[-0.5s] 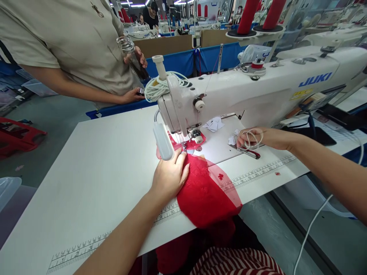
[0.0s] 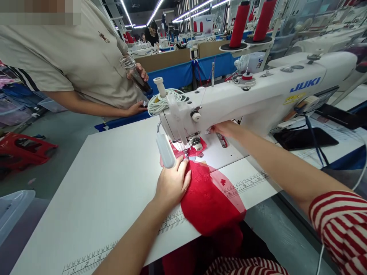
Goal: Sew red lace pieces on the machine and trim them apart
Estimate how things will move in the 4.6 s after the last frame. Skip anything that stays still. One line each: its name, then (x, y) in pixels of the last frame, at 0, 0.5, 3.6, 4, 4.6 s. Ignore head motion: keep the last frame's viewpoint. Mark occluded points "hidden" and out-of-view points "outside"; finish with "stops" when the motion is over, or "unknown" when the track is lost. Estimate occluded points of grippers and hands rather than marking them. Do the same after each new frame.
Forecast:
red-handled thread snips: (246, 150) (245, 141) stops

